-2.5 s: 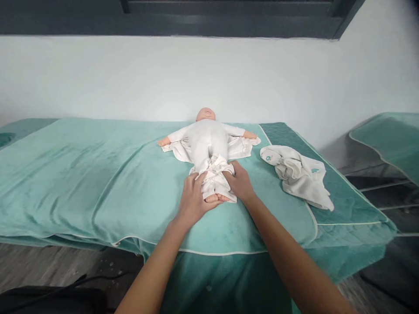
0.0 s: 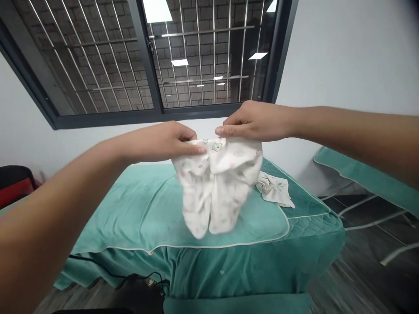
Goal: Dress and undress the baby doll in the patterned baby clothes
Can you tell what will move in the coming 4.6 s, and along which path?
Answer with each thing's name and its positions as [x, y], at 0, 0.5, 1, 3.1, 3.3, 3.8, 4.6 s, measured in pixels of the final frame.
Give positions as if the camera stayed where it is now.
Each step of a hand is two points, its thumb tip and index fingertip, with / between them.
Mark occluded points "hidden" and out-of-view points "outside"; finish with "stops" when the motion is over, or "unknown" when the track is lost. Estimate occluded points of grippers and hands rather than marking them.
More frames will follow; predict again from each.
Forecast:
baby doll: hidden hidden hidden [201, 163] [190, 163] [167, 172] [166, 172]
white baby pants with pastel print: [216, 179] [230, 202] [221, 195] [194, 201] [194, 201] [194, 201] [192, 198]
white baby shirt with pastel print: [231, 175] [231, 175] [231, 175] [231, 175] [231, 175] [231, 175] [217, 180]
left hand: [203, 154]/[185, 157] [219, 174]/[211, 166] [195, 166]/[180, 171] [199, 164]/[203, 167] [187, 163]/[191, 167] [159, 175]/[164, 179] [191, 189]/[188, 191]
right hand: [213, 137]/[233, 145] [218, 156]/[238, 153] [244, 162]/[249, 161] unknown

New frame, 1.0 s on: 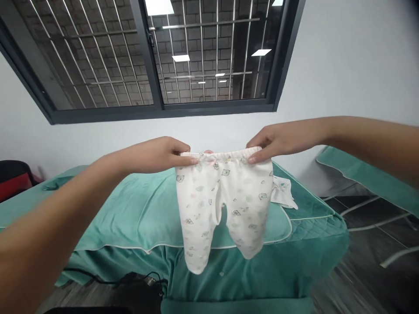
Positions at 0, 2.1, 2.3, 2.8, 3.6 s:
baby doll: hidden [202, 162] [191, 161] [167, 170] [166, 170]
white baby pants with pastel print: [224, 196] [194, 201] [194, 201] [194, 201] [193, 197]
white baby shirt with pastel print: [232, 175] [232, 175] [232, 175] [232, 175] [218, 179]
left hand: [197, 165]/[180, 170] [199, 162]/[203, 165] [187, 161]/[191, 165] [159, 172]/[163, 177] [192, 188]/[188, 189]

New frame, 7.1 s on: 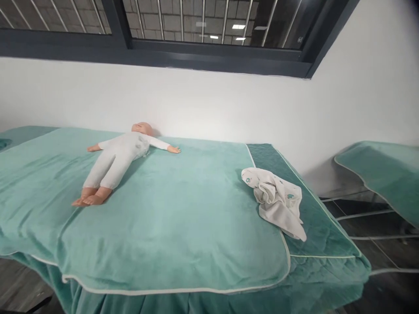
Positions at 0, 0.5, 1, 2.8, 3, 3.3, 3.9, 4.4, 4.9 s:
white baby shirt with teal print: [283, 214] [283, 214] [283, 214] [217, 203] [217, 202] [215, 202] [197, 183] [214, 167] [206, 195]
white baby pants with teal print: [264, 188] [264, 188] [262, 186] [280, 173] [280, 195] [281, 193] [283, 197] stops

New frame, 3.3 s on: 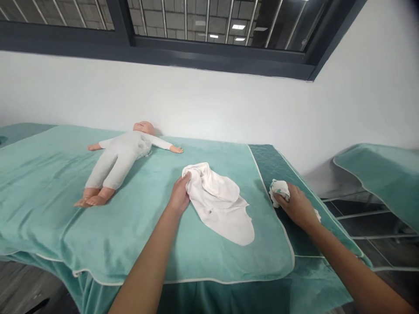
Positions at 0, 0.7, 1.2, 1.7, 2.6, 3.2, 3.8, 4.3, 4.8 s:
white baby shirt with teal print: [218, 201] [204, 185] [221, 169] [209, 196] [205, 190] [208, 177] [206, 177] [203, 176] [201, 178]
left hand: [193, 173]/[195, 172] [221, 156]/[224, 159] [177, 143]/[181, 141] unknown
right hand: [276, 194]/[281, 186] [223, 155]/[219, 153] [267, 142]/[252, 137] [255, 160]/[248, 159] [211, 172]/[220, 161] [212, 158]/[221, 151] [208, 163]/[212, 157] [206, 164]/[210, 158] [192, 168]/[193, 162]

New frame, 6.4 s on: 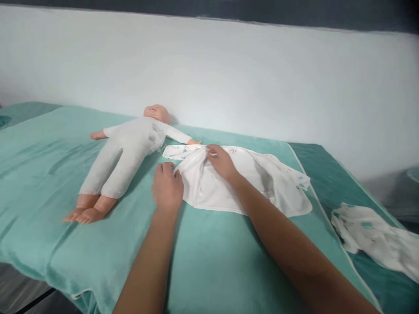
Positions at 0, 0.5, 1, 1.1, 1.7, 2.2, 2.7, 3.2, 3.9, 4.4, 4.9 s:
baby doll: [131, 140] [131, 140] [131, 140] [131, 140] [131, 140] [131, 140] [131, 140] [131, 140] [131, 132] [241, 165] [240, 171]
left hand: [175, 171]/[175, 166] [206, 189]/[203, 193] [300, 224]/[296, 199] [293, 215]/[292, 202] [305, 223]/[292, 218] [306, 222]/[291, 221] [301, 221]/[290, 222] [152, 188]/[157, 179] [103, 134]/[118, 140] [234, 178]/[229, 166] [216, 164]/[218, 176]
right hand: [208, 156]/[204, 149] [285, 164]/[286, 160] [289, 161]/[286, 169] [288, 163]/[284, 170] [283, 166]/[280, 158] [264, 173]/[258, 163] [253, 171]/[254, 158] [201, 150]/[205, 139] [141, 109]/[156, 111] [245, 117]/[252, 114] [240, 130]/[244, 127]

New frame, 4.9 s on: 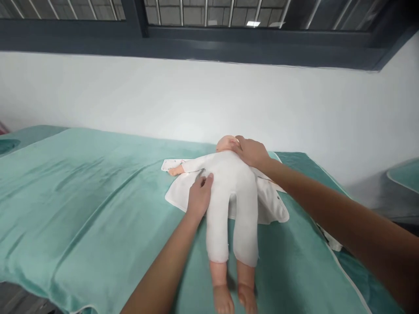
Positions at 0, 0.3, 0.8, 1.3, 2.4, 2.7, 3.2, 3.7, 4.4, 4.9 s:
baby doll: [231, 180] [228, 187] [227, 186] [225, 186] [231, 188] [233, 187] [232, 189] [232, 187] [235, 179] [234, 177]
white baby shirt with teal print: [232, 199] [204, 200] [204, 201] [203, 201] [203, 196] [202, 194] [201, 196] [202, 194] stops
left hand: [209, 174]/[212, 185] [202, 177]/[205, 179] [197, 170]/[200, 172] [200, 174]/[198, 171] [184, 168]/[184, 167] [182, 166]/[180, 168] [191, 166]/[192, 171] [188, 168]/[185, 166] [190, 170]/[188, 171] [187, 171]/[181, 170]
right hand: [229, 144]/[233, 141] [187, 170]/[186, 165] [198, 166]/[188, 163] [194, 166]/[190, 165] [190, 167]/[195, 166] [194, 169]/[199, 168] [194, 169]/[199, 169] [216, 161]/[214, 159] [255, 165]/[256, 161] [252, 164]/[259, 160]

